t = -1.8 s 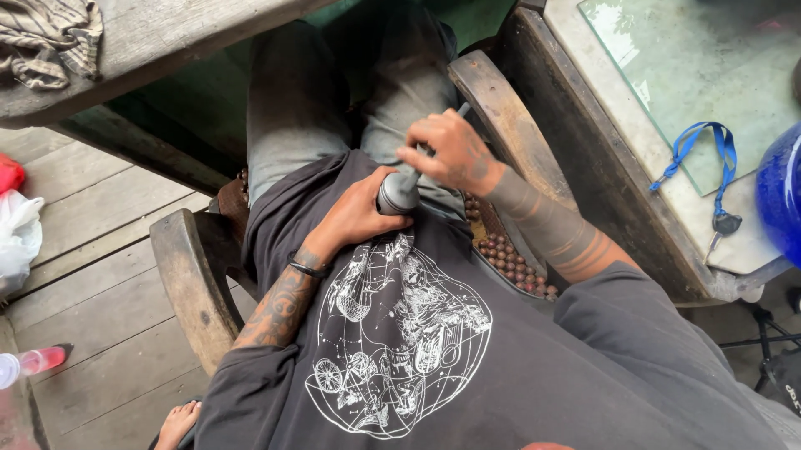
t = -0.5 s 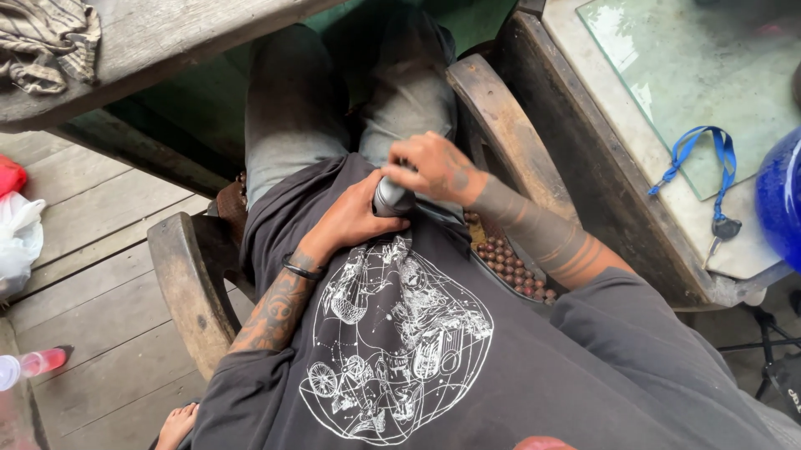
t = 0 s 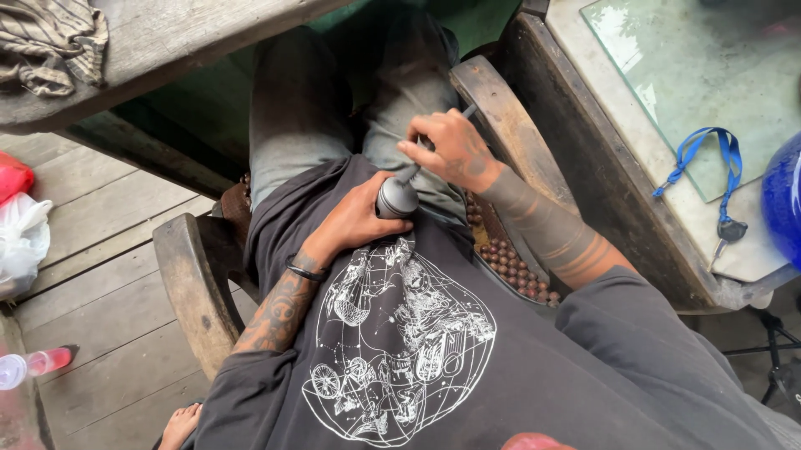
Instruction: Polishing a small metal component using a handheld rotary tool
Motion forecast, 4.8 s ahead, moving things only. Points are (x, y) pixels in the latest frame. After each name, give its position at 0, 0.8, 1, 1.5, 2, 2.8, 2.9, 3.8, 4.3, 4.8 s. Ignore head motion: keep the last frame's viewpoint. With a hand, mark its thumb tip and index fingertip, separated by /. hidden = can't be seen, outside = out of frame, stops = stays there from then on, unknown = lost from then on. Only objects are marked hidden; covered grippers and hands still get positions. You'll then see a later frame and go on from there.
small gray metal piston: (397, 199) (394, 198) (396, 198) (386, 187) (383, 185) (384, 187) (383, 187) (382, 185) stops
long dark metal file: (437, 144) (421, 156) (437, 143) (417, 152) (426, 142) (434, 139) (425, 147) (429, 138) (414, 153) (424, 141)
left hand: (410, 228)/(401, 182) (412, 226)/(401, 181) (409, 226)/(400, 182) (403, 216)/(391, 172) (402, 214)/(385, 169) (403, 215)/(387, 170) (402, 215)/(387, 169) (399, 213)/(384, 167) stops
right hand: (394, 149)/(410, 150) (387, 169)/(400, 164) (398, 146)/(413, 146) (382, 158)/(398, 157) (386, 143)/(403, 143) (390, 141)/(407, 140) (387, 151)/(401, 149) (390, 141)/(404, 141) (383, 155)/(397, 152) (385, 142)/(398, 143)

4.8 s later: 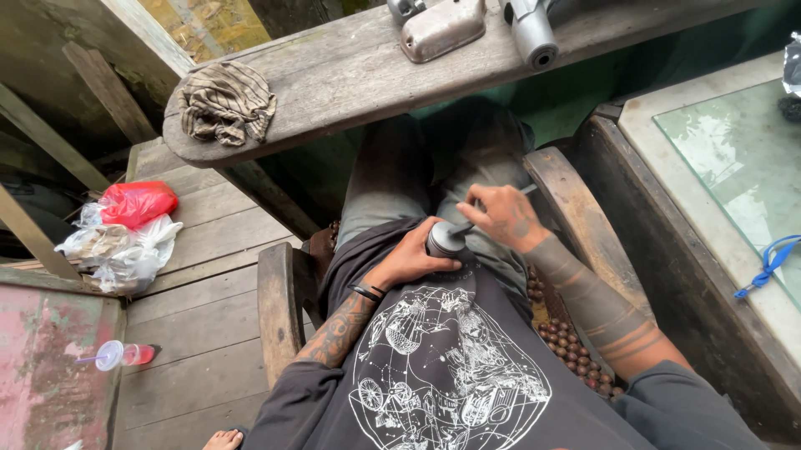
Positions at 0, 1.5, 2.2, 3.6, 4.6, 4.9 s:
small gray metal piston: (446, 240) (462, 233) (466, 251) stops
long dark metal file: (493, 210) (504, 199) (513, 211) (505, 208) stops
left hand: (458, 268)/(451, 228) (479, 263)/(467, 221) (475, 278)/(469, 240) (477, 274)/(473, 232) stops
right hand: (459, 206)/(470, 209) (472, 189)/(480, 191) (480, 203)/(491, 208) (470, 203)/(482, 210) stops

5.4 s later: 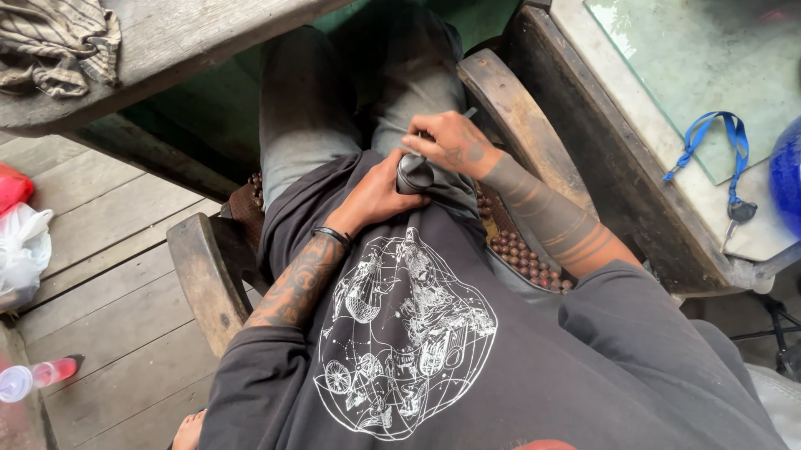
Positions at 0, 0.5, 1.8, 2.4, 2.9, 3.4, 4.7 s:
right hand: (405, 139)/(413, 138) (408, 128)/(416, 132) (409, 128)/(415, 134) (409, 123)/(415, 132) (403, 139)/(411, 141) stops

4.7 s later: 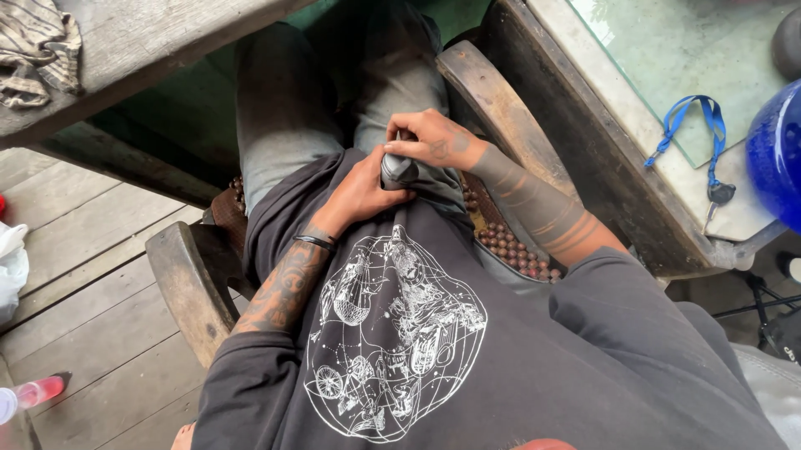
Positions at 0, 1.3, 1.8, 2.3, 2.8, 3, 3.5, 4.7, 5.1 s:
long dark metal file: (418, 145) (419, 141) (423, 135) (428, 128) (424, 140) (428, 133) (431, 128) (424, 140) (425, 137)
right hand: (385, 140)/(391, 138) (386, 137)/(393, 135) (391, 133)/(396, 131) (394, 126)/(399, 122) (393, 136)/(397, 131) (394, 131)/(398, 127) (393, 131)/(398, 126) (392, 136)/(395, 130) (391, 137)/(394, 134)

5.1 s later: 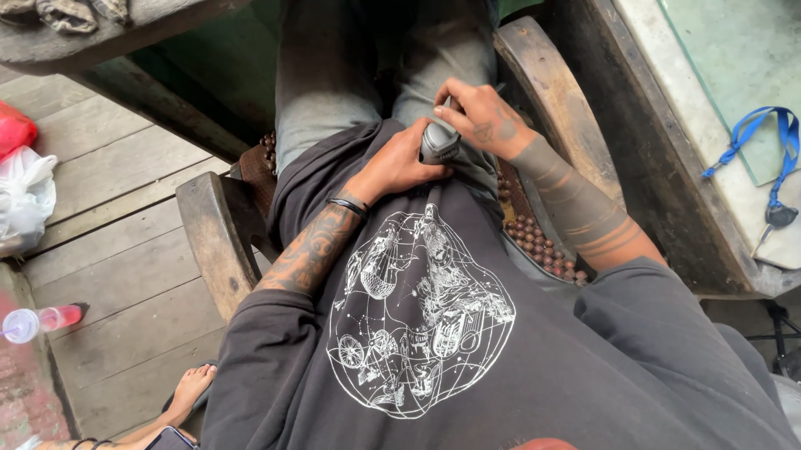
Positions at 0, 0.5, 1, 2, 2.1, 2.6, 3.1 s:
right hand: (437, 112)/(440, 108) (443, 100)/(447, 99) (448, 99)/(452, 98) (445, 102)/(450, 98) (442, 106)/(446, 100) (446, 102)/(451, 94) (439, 111)/(441, 104)

